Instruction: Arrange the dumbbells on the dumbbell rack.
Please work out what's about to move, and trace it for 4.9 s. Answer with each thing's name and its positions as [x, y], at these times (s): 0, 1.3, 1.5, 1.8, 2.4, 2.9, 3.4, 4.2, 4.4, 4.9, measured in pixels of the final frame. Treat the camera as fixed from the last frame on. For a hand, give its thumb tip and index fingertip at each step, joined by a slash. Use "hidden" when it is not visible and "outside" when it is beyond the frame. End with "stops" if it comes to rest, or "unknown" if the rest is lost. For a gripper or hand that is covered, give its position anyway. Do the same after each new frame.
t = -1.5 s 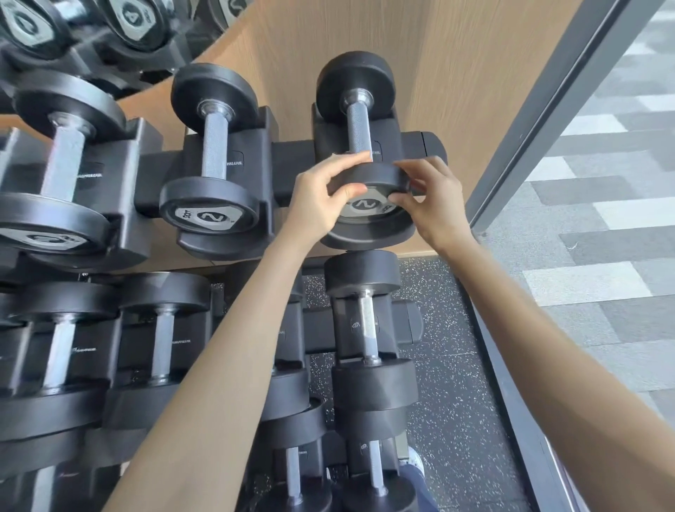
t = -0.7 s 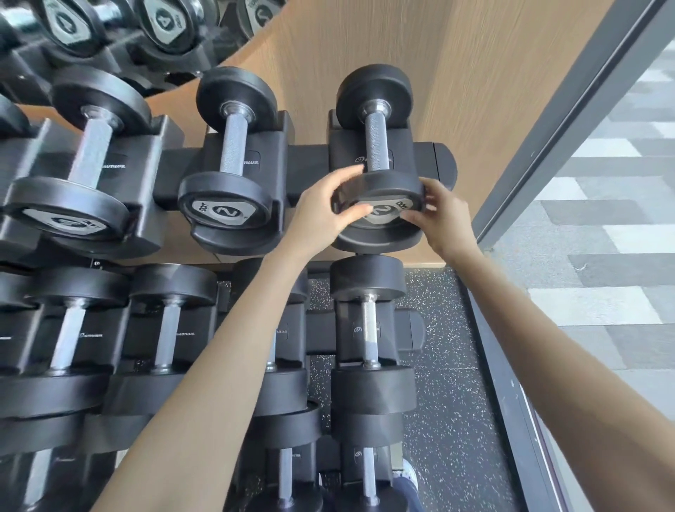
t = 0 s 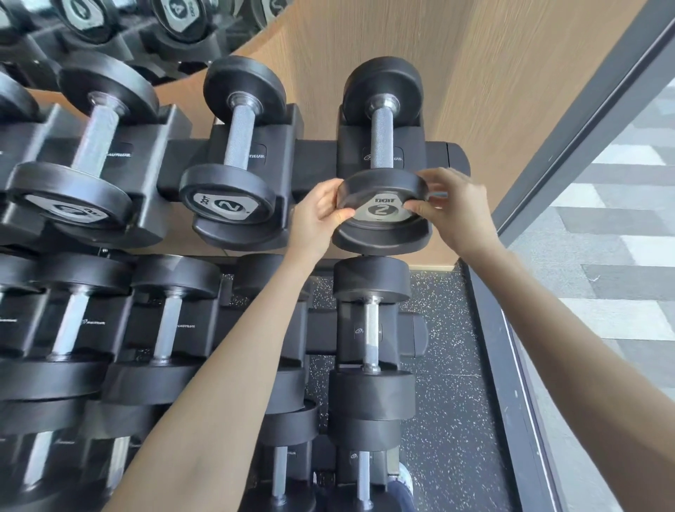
black dumbbell marked 2: [382, 145] [399, 153] stops
left hand: [349, 216]/[339, 181] [187, 242]/[167, 191] [185, 229]/[163, 176] [202, 213]/[187, 165] [194, 195]/[198, 138] [191, 204]/[201, 141] [101, 271]/[99, 231] [48, 243]/[26, 191] [54, 217]/[31, 165] [59, 218]/[26, 165]
right hand: [407, 205]/[413, 182] [329, 243]/[319, 195] [281, 233]/[285, 188] [258, 209]/[267, 163] [255, 204]/[265, 179] [255, 198]/[259, 168] [191, 245]/[190, 193] [128, 235]/[127, 191] [119, 224]/[120, 175] [114, 216]/[125, 185]

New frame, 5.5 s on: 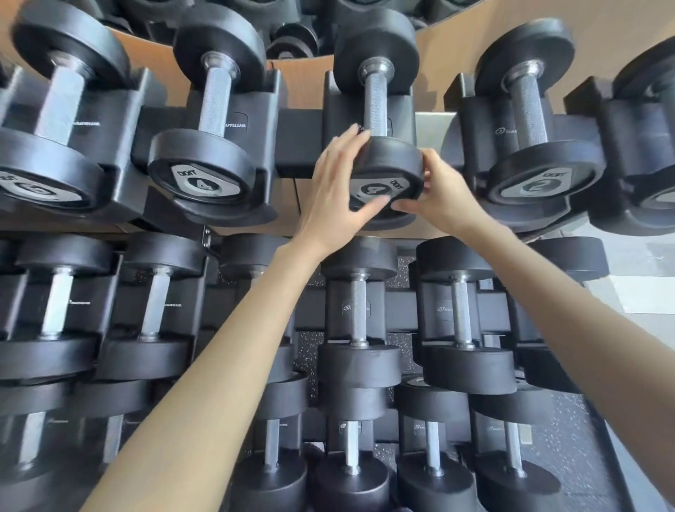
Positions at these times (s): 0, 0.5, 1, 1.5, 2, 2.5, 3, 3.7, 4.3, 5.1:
left hand: [384, 194]/[361, 135] [355, 168]/[341, 141] [346, 174]/[340, 144] [349, 182]/[331, 139] [341, 188]/[327, 136] [265, 249]/[247, 201] [159, 257]/[142, 207] [56, 287]/[34, 233] outside outside
right hand: [394, 206]/[408, 164] [399, 184]/[402, 144] [391, 198]/[401, 149] [396, 193]/[403, 149] [392, 195]/[405, 143] [383, 221]/[397, 167] [265, 253]/[265, 200] [143, 274]/[137, 217] outside outside

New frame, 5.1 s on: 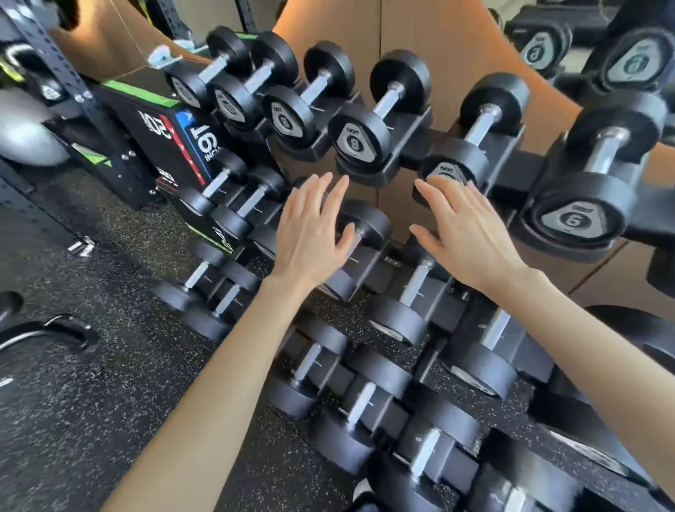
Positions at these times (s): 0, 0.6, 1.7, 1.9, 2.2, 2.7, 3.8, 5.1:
black dumbbell marked 8: [309, 95] [309, 95] [309, 95] [309, 95] [309, 95] [309, 95] [319, 97] [332, 100]
left hand: [350, 221]/[337, 180] [272, 256]/[247, 216] [236, 198]/[234, 165] [191, 184]/[195, 154] [155, 180]/[159, 152] [170, 158]/[175, 134] [268, 116]/[274, 81] [266, 112]/[277, 81]
right hand: [417, 228]/[425, 184] [376, 228]/[376, 181] [299, 206]/[310, 171] [257, 190]/[268, 156] [224, 179]/[233, 146] [233, 155]/[241, 127] [289, 115]/[298, 88] [280, 126]/[297, 95]

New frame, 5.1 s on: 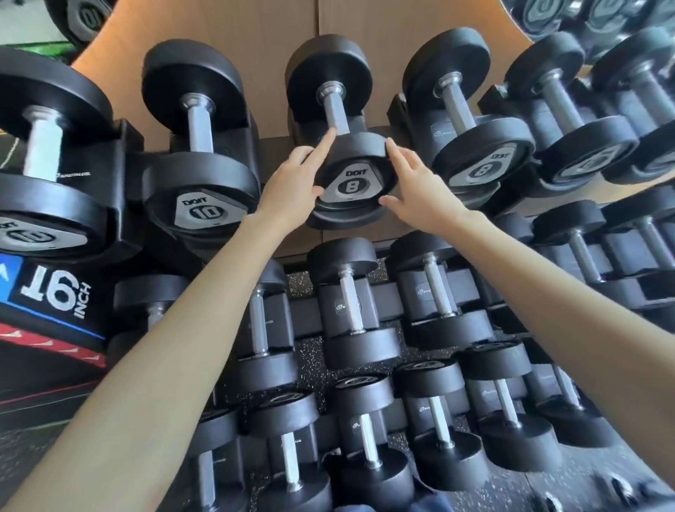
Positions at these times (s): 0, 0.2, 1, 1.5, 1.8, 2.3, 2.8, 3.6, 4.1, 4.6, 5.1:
black dumbbell marked 8: [339, 122] [348, 133] stops
black dumbbell marked 12: [151, 320] [151, 320] [151, 320] [151, 320] [151, 320] [161, 336] [165, 325] [162, 335] [157, 337] [161, 345] [155, 348]
left hand: [315, 186]/[331, 129] [279, 229]/[287, 185] outside outside outside/[39, 506] [154, 427]/[126, 401] [154, 399]/[145, 385] [153, 412]/[140, 392] [135, 401]/[117, 389] [130, 415]/[119, 390] [148, 403]/[134, 387]
right hand: [383, 196]/[390, 137] [410, 225]/[418, 169] outside/[436, 491] outside outside/[174, 485] [188, 430]/[188, 398] [175, 405]/[179, 372] [178, 405]/[183, 371] [174, 410]/[167, 373] [154, 416]/[173, 370] [163, 403]/[170, 365]

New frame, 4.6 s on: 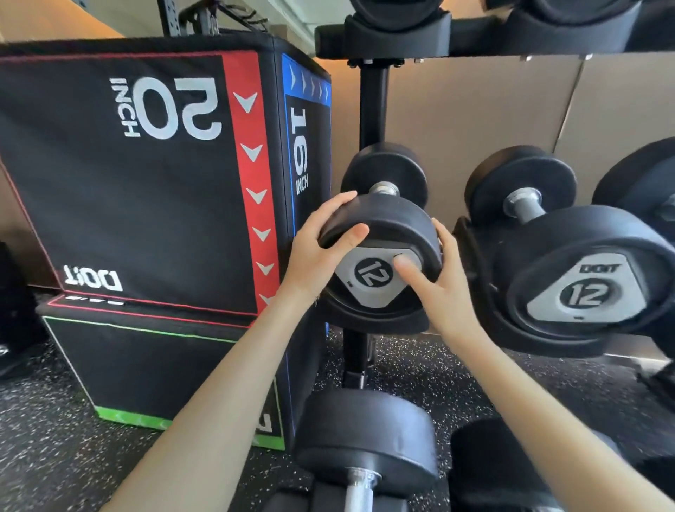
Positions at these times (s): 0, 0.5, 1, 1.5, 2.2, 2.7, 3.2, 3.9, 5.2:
black dumbbell marked 16: [652, 206] [652, 206] [652, 206] [652, 206] [652, 206] [652, 206] [652, 206] [652, 206] outside
left hand: [366, 228]/[359, 197] [394, 227]/[388, 190] [342, 223]/[339, 209] [343, 223]/[337, 207] [572, 293]/[527, 213] [568, 283]/[540, 200] [575, 292]/[565, 223] outside outside
right hand: [390, 259]/[424, 219] [408, 245]/[413, 222] [375, 224]/[393, 180] [407, 244]/[423, 210] [628, 250]/[627, 210] [616, 250]/[629, 222] [667, 354]/outside outside outside

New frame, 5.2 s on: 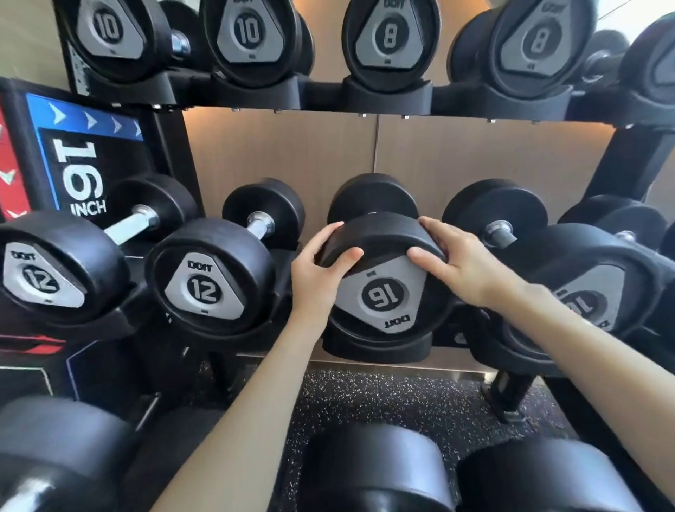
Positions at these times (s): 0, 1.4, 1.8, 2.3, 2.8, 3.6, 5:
left hand: [359, 247]/[346, 225] [353, 245]/[340, 224] [355, 254]/[345, 238] [403, 238]/[383, 206] [329, 260]/[327, 245] [363, 236]/[349, 220] [611, 270]/[578, 212]
right hand: [405, 249]/[411, 218] [403, 251]/[411, 239] [428, 261]/[428, 243] [441, 276]/[424, 269] [388, 244]/[404, 231] [425, 274]/[424, 281] [631, 347]/[645, 309]

